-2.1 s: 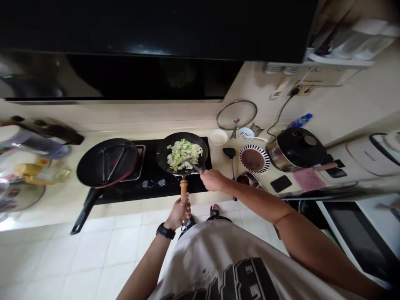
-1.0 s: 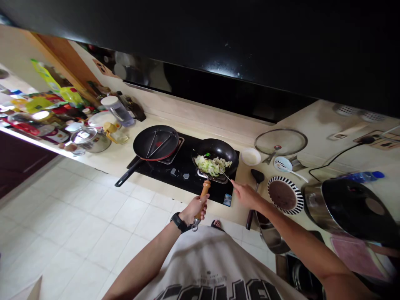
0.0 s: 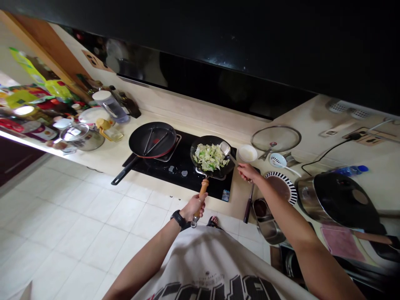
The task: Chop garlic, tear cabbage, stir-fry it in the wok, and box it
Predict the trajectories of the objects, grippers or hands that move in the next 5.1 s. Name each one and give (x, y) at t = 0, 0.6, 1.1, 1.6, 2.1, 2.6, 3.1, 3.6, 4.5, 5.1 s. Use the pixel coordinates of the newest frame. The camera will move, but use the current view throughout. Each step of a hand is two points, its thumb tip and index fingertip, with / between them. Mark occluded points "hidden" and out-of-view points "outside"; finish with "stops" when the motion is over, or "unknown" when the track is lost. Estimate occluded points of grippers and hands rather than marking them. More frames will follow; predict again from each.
metal spatula: (233, 159) (224, 174) (225, 177) (227, 162) (235, 156) (223, 151) (224, 174) (222, 161) (237, 155) (225, 164)
right hand: (238, 168)/(235, 166) (233, 185)/(227, 179) (239, 192)/(230, 181) (242, 174)/(235, 167) (240, 167)/(239, 162) (230, 154)/(229, 154) (241, 193)/(232, 183) (225, 172)/(222, 165) (243, 171)/(242, 164) (228, 170)/(228, 171)

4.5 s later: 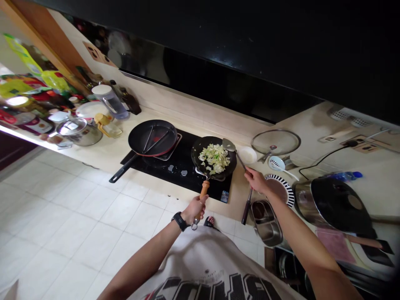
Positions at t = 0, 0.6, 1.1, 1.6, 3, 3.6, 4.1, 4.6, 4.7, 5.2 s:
black wok with wooden handle: (213, 158) (218, 158) (220, 160) (222, 163) (215, 158) stops
metal spatula: (238, 157) (227, 166) (240, 175) hidden (236, 168) (237, 155) (225, 156) (222, 178) (225, 179) (229, 171)
torn cabbage pieces: (214, 158) (214, 163) (232, 175) (224, 168) (213, 159) (212, 154) (209, 158) (216, 164) (218, 163) (215, 158)
right hand: (245, 173)/(243, 166) (230, 172)/(229, 173) (244, 191)/(241, 193) (231, 179)/(228, 180) (251, 176)/(245, 174) (242, 165)/(241, 162) (233, 158)/(228, 159) (236, 195)/(228, 183) (242, 199)/(233, 187) (242, 188)/(235, 178)

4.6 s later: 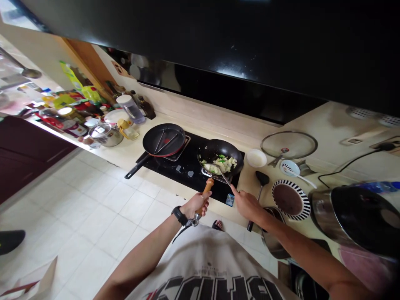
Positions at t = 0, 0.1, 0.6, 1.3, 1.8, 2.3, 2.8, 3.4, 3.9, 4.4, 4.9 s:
metal spatula: (226, 180) (229, 180) (233, 173) (235, 154) (228, 164) (235, 182) (246, 158) (238, 169) (230, 179) (243, 161) (228, 165)
right hand: (239, 198)/(232, 185) (245, 202)/(236, 189) (246, 191)/(240, 180) (240, 158)/(239, 158) (239, 171)/(231, 165) (255, 202)/(244, 190) (252, 175)/(250, 168) unknown

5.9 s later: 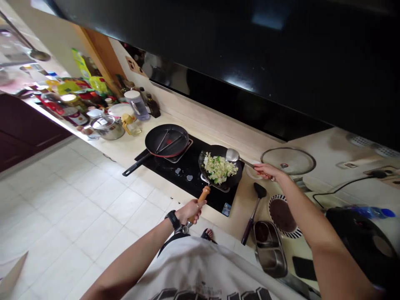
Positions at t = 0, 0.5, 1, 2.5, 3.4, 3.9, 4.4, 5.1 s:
metal spatula: (244, 162) (226, 168) (234, 190) (231, 191) (228, 167) (232, 182) (232, 186) (238, 171)
left hand: (209, 199)/(202, 207) (209, 201)/(203, 207) (213, 201)/(207, 209) (215, 200)/(209, 209) (211, 199)/(205, 207) (216, 207)/(209, 209) stops
right hand: (253, 169)/(251, 165) (241, 176)/(233, 171) (252, 212)/(242, 199) (248, 213)/(238, 198) (237, 173)/(233, 172) (250, 205)/(242, 192) (238, 206)/(234, 194) (244, 179)/(242, 179)

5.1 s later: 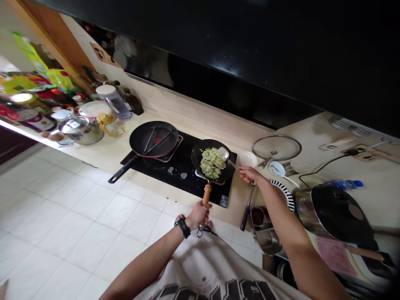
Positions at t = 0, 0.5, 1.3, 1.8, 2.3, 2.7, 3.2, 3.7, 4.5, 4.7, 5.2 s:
black wok with wooden handle: (212, 161) (214, 160) (213, 161) (214, 160) (214, 161) (213, 161) (214, 161) (218, 162) (219, 159) stops
metal spatula: (232, 163) (225, 176) (229, 161) (223, 175) (234, 164) (221, 162) (227, 180) (249, 173) (264, 180) (257, 171) (260, 174)
torn cabbage pieces: (212, 163) (210, 167) (211, 160) (211, 165) (212, 164) (208, 163) (212, 167) (217, 163) (218, 161) (219, 160) (221, 159)
right hand: (238, 170)/(236, 170) (237, 192)/(231, 183) (235, 165)/(233, 164) (237, 189)/(230, 180) (239, 179)/(237, 172) (230, 166)/(229, 166) (245, 197)/(235, 186) (253, 200)/(250, 186) (265, 198)/(258, 186) (260, 199)/(255, 186) (261, 197)/(256, 187)

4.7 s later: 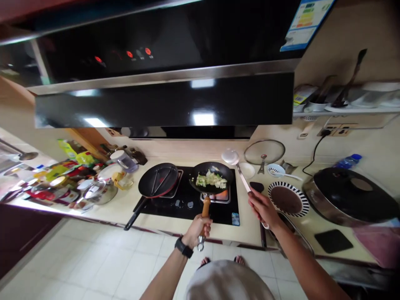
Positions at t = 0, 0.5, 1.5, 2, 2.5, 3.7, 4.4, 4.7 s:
metal spatula: (242, 178) (245, 179) (237, 179) (217, 181) (235, 193) (224, 188) (225, 177) (233, 177)
torn cabbage pieces: (211, 180) (212, 178) (212, 188) (208, 188) (212, 187) (204, 180) (211, 183) (212, 184)
left hand: (214, 230)/(206, 229) (216, 223)/(208, 222) (214, 236)/(209, 232) (210, 241)/(206, 235) (217, 233)/(211, 229) unknown
right hand: (251, 200)/(248, 192) (251, 199)/(249, 193) (243, 189)/(243, 189) (227, 182)/(223, 182) (254, 202)/(246, 199) (241, 192)/(237, 192) (232, 186)/(230, 182) (243, 190)/(238, 185)

